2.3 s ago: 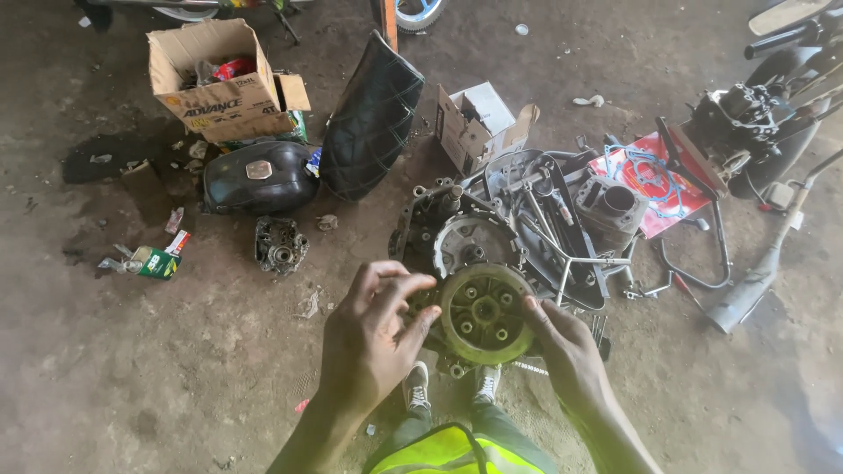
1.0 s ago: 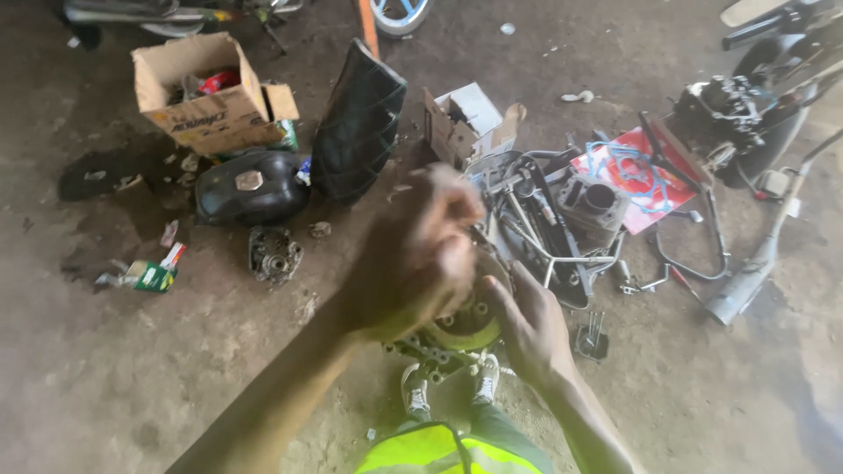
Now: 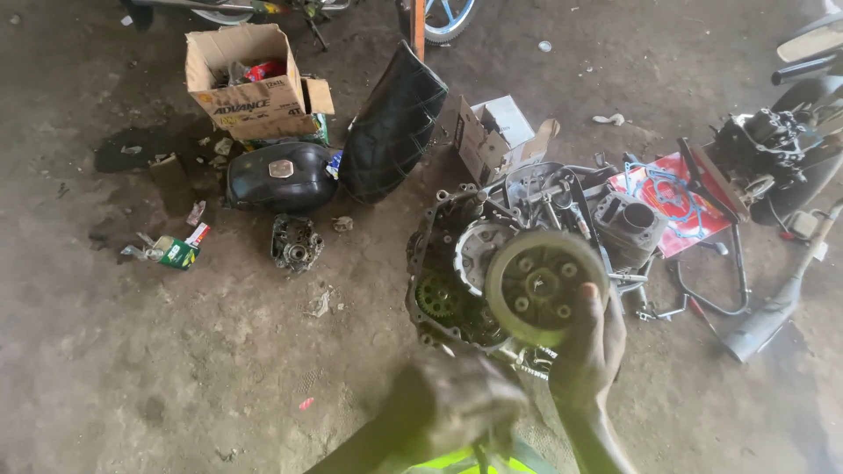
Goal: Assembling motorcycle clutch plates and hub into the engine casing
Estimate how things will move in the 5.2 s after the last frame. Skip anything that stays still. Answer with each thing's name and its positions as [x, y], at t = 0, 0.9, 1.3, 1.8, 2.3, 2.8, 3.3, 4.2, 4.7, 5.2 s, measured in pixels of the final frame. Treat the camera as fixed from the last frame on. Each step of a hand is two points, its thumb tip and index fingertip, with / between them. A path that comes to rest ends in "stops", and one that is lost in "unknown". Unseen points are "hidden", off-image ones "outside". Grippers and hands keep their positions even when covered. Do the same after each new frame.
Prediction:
clutch hub with stacked friction plates: [544, 287] [497, 346] [517, 320] [490, 375] [490, 379] [516, 366] [570, 400] [547, 386] [588, 421] [568, 398]
silver clutch pressure plate with four posts: hidden hidden [510, 314] [503, 329] [495, 345] [487, 363] [534, 392] [512, 385] [555, 420] [535, 396]
dirty brownish rag: [472, 411] [427, 343] [502, 412] [456, 353] [430, 305] [463, 404] outside [481, 455] outside outside
left hand: [515, 397]/[515, 385] [467, 295]/[459, 248] [520, 386]/[515, 358] [479, 339]/[471, 310] [436, 253]/[450, 255] [494, 401]/[482, 351] [572, 464]/[526, 338] [521, 458]/[514, 326] outside/[549, 354] [558, 463]/[540, 330]
right hand: [592, 290]/[570, 264] [526, 317]/[493, 313] [553, 319]/[514, 347] [525, 361]/[487, 361] [529, 373]/[505, 351] [556, 376]/[539, 310] [602, 374]/[528, 343] [568, 437]/[486, 339] [620, 473]/[531, 357] [591, 459]/[527, 343]

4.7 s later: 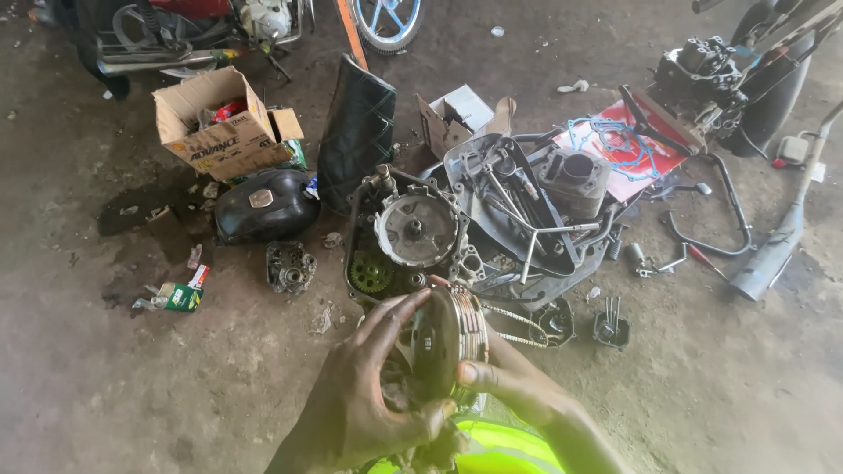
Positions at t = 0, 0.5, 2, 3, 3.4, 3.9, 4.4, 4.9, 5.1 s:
clutch hub with stacked friction plates: [464, 338] [451, 323] [422, 312] [451, 315] [445, 314] [443, 317] [454, 320] [454, 323] [475, 332]
silver clutch pressure plate with four posts: [433, 342] [420, 327] [402, 309] [422, 317] [417, 317] [421, 318] [426, 323] [413, 329] [424, 337]
dirty brownish rag: [419, 421] [410, 409] [380, 401] [404, 408] [393, 420] [384, 419] [378, 423] [372, 428] [368, 428]
left hand: [441, 396]/[424, 285] [434, 378]/[413, 265] [423, 358]/[412, 253] [433, 364]/[417, 258] [426, 366]/[413, 264] [425, 374]/[413, 258] [433, 392]/[412, 263] [426, 387]/[403, 270] [406, 361]/[392, 277]
right hand: [463, 367]/[430, 298] [449, 364]/[441, 292] [438, 328]/[437, 258] [443, 352]/[451, 283] [430, 354]/[446, 271] [429, 351]/[453, 265] [445, 359]/[460, 269] [451, 368]/[458, 290] [479, 369]/[422, 341]

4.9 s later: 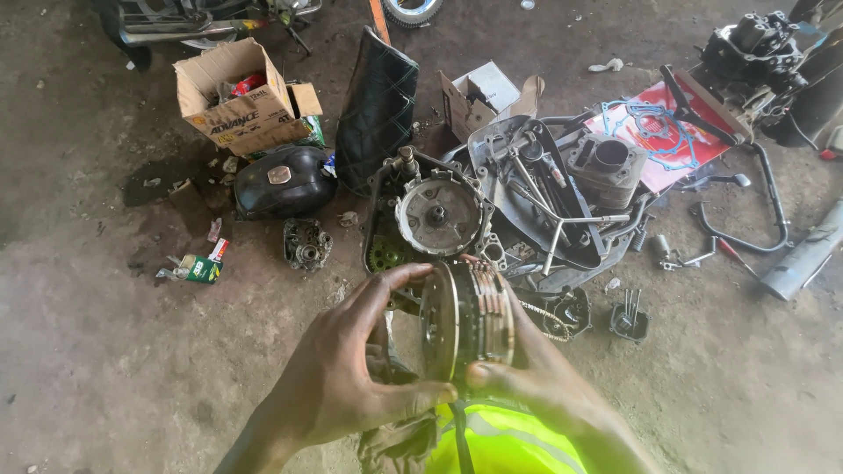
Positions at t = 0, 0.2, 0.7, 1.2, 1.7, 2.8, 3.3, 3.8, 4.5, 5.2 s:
clutch hub with stacked friction plates: [483, 323] [506, 333] [494, 331] [513, 341] [525, 336] [519, 333] [489, 322] [505, 324] [493, 320] [491, 320]
silver clutch pressure plate with four posts: [440, 327] [453, 339] [451, 333] [407, 339] [389, 304] [399, 305] [400, 306] [457, 321] [444, 319] [450, 324]
dirty brownish rag: [396, 432] [392, 431] [414, 453] [356, 433] [356, 420] [368, 414] [393, 424] [415, 429] [440, 434] [415, 425]
left hand: [454, 392]/[433, 266] [434, 364]/[420, 272] [481, 401]/[435, 262] [383, 377]/[417, 265] [320, 312]/[381, 304] [337, 328]/[395, 326] [371, 347]/[399, 284] [475, 392]/[476, 314] [464, 385]/[454, 314] [454, 381]/[442, 292]
right hand: [480, 372]/[485, 284] [511, 376]/[447, 337] [492, 377]/[455, 311] [487, 413]/[429, 367] [487, 323]/[450, 313] [508, 315]/[469, 312] [526, 347]/[464, 342] [525, 338]/[454, 334] [497, 349]/[433, 339] [494, 358]/[434, 348]

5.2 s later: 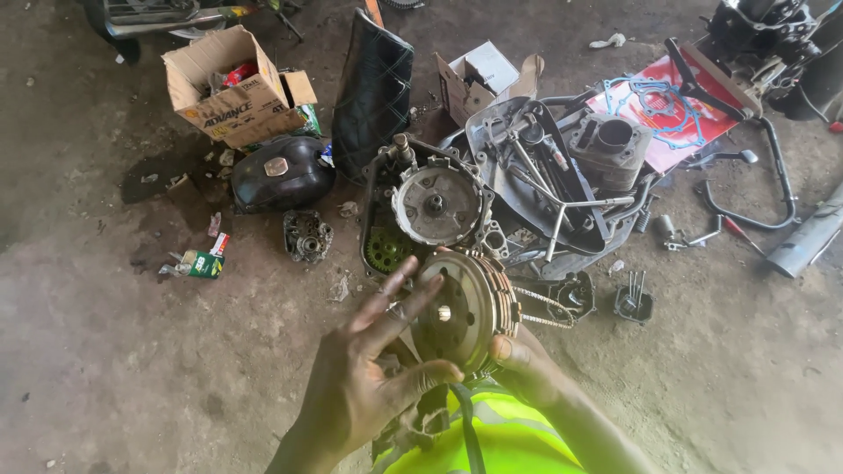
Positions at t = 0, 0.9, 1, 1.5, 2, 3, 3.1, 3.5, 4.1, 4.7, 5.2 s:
clutch hub with stacked friction plates: [490, 309] [440, 321] [443, 325] [436, 314] [434, 321] [414, 338] [415, 338] [419, 338] [432, 358] [422, 371] [387, 342]
silver clutch pressure plate with four posts: [448, 315] hidden hidden hidden hidden hidden hidden hidden [405, 364] [389, 376] hidden
dirty brownish rag: [414, 421] [435, 417] [434, 420] [431, 417] [426, 427] [415, 442] [414, 445] [402, 450] hidden hidden [392, 450]
left hand: [452, 375]/[438, 283] [428, 336]/[439, 299] [411, 326]/[435, 306] [401, 332]/[372, 285] [429, 361]/[412, 298] [440, 378]/[400, 271] [443, 377]/[403, 273] [444, 376]/[401, 270] [472, 411]/[394, 283] [458, 446]/[381, 303] [383, 362]/[379, 292]
right hand: [494, 349]/[433, 339] [438, 325]/[461, 249] [432, 331]/[455, 252] [420, 371]/[444, 251] [427, 378]/[437, 265] [422, 394]/[434, 275] [430, 394]/[435, 275] [446, 395]/[440, 277] [439, 420]/[427, 287] [422, 439]/[430, 297] [412, 394]/[436, 274]

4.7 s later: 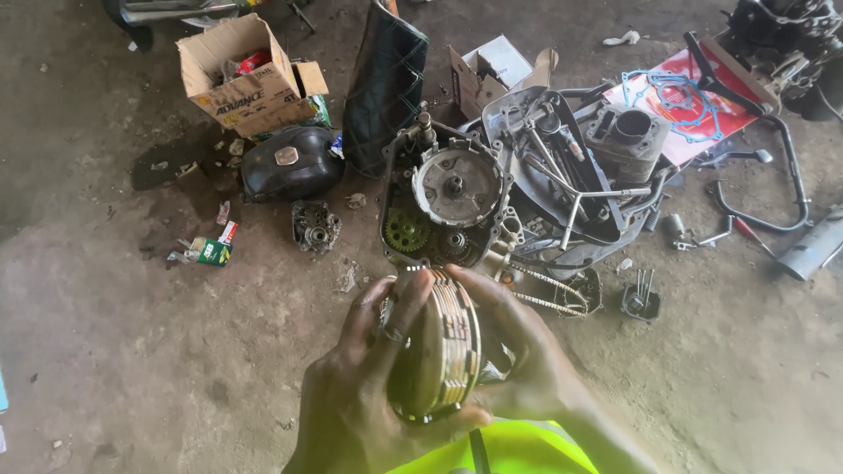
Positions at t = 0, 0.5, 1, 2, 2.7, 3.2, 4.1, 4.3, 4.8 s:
clutch hub with stacked friction plates: [449, 342] [408, 320] [425, 300] [454, 173] stops
dirty brownish rag: hidden [413, 424] [399, 388] [332, 175] [405, 212] [403, 216] [408, 225] stops
left hand: [484, 417]/[410, 274] [405, 338]/[400, 271] [399, 296]/[421, 304] [431, 174]/[431, 168] [437, 168]/[431, 170] [439, 173]/[431, 176] stops
right hand: [449, 408]/[457, 271] [435, 369]/[460, 251] [457, 307]/[439, 316] [480, 171]/[488, 191] [470, 179]/[470, 165] [478, 173]/[481, 169] stops

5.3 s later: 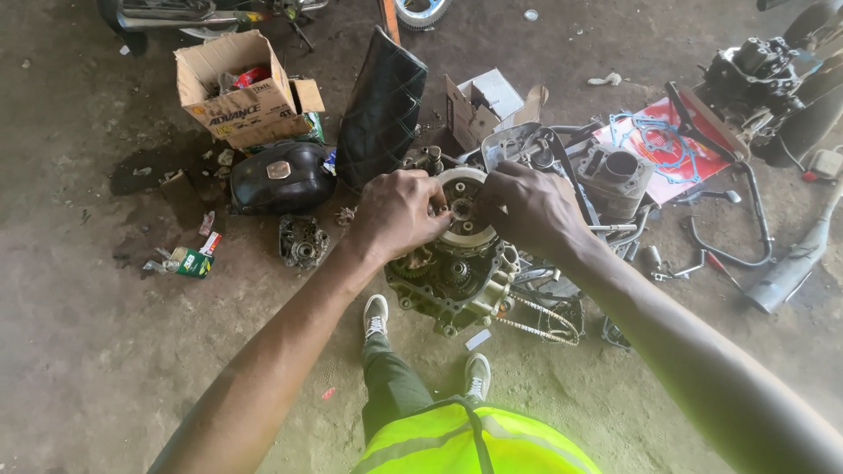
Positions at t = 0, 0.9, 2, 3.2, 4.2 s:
dirty brownish rag: [416, 257] [352, 176] [340, 222] stops
left hand: [445, 211]/[439, 212] [449, 195]/[451, 194] [443, 214]/[441, 212] stops
right hand: [481, 205]/[484, 201] [468, 227]/[485, 229] [485, 205]/[486, 201] [480, 210]/[485, 205] [480, 210]/[483, 203]

